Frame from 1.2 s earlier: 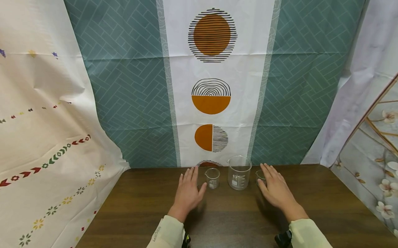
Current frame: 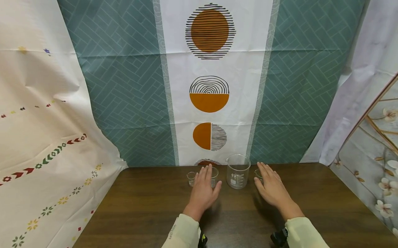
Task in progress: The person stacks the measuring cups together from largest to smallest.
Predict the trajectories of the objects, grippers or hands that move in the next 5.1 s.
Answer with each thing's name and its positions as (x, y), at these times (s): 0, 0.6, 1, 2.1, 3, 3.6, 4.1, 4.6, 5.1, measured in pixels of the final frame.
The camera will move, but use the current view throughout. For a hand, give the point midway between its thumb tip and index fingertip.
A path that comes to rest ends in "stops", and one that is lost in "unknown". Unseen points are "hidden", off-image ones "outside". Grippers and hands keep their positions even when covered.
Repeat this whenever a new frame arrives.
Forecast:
left hand: (214, 173) (221, 173) (224, 171) (229, 170) (231, 168) unknown
right hand: (256, 171) (251, 168) (249, 166) (247, 164) (242, 166) (243, 167) unknown

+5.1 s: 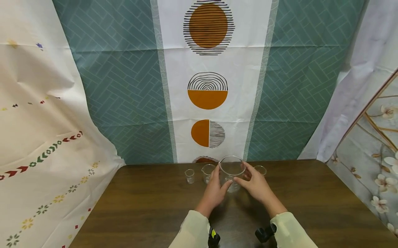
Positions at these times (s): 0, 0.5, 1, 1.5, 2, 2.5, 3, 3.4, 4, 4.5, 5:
large glass beaker: (232, 174) (227, 175) (221, 177) (217, 180) (211, 183) (204, 187) (196, 192) (191, 194) (186, 195) stops
left hand: (224, 172) (218, 173) (213, 176) (208, 179) (202, 182) (195, 186) (187, 191) (182, 193) (177, 194) (177, 195) (174, 193)
right hand: (237, 169) (231, 171) (226, 174) (221, 176) (216, 180) (209, 185) (201, 189) (196, 191) (191, 192) stops

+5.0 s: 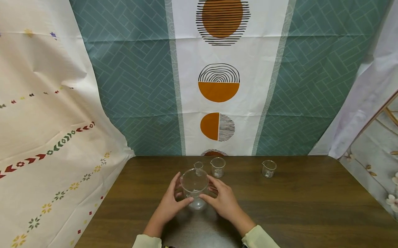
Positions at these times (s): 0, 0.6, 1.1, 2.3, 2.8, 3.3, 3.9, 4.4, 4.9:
left hand: (184, 185) (193, 181) (194, 183) stops
right hand: (201, 186) (201, 186) (201, 186) (206, 185) (212, 177) (213, 172) (214, 169) (214, 167) (214, 166)

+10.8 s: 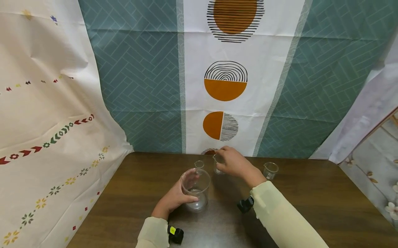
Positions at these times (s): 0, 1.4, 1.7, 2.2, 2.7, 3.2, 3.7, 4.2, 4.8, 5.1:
medium glass beaker: (220, 163) (214, 163) (212, 164) (204, 166) (198, 170) (195, 174) (194, 178) (194, 181) stops
right hand: (215, 158) (208, 157) (205, 158) (198, 160) (191, 164) (189, 169) (187, 173) (187, 176) (187, 180) (188, 183)

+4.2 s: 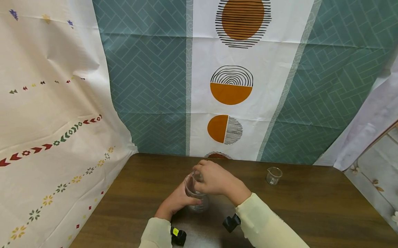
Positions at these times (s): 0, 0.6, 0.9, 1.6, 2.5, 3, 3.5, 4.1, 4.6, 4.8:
medium glass beaker: (198, 183) (198, 185) (198, 186) (197, 188) stops
right hand: (192, 178) (192, 181) (193, 184) (190, 185) (191, 188) stops

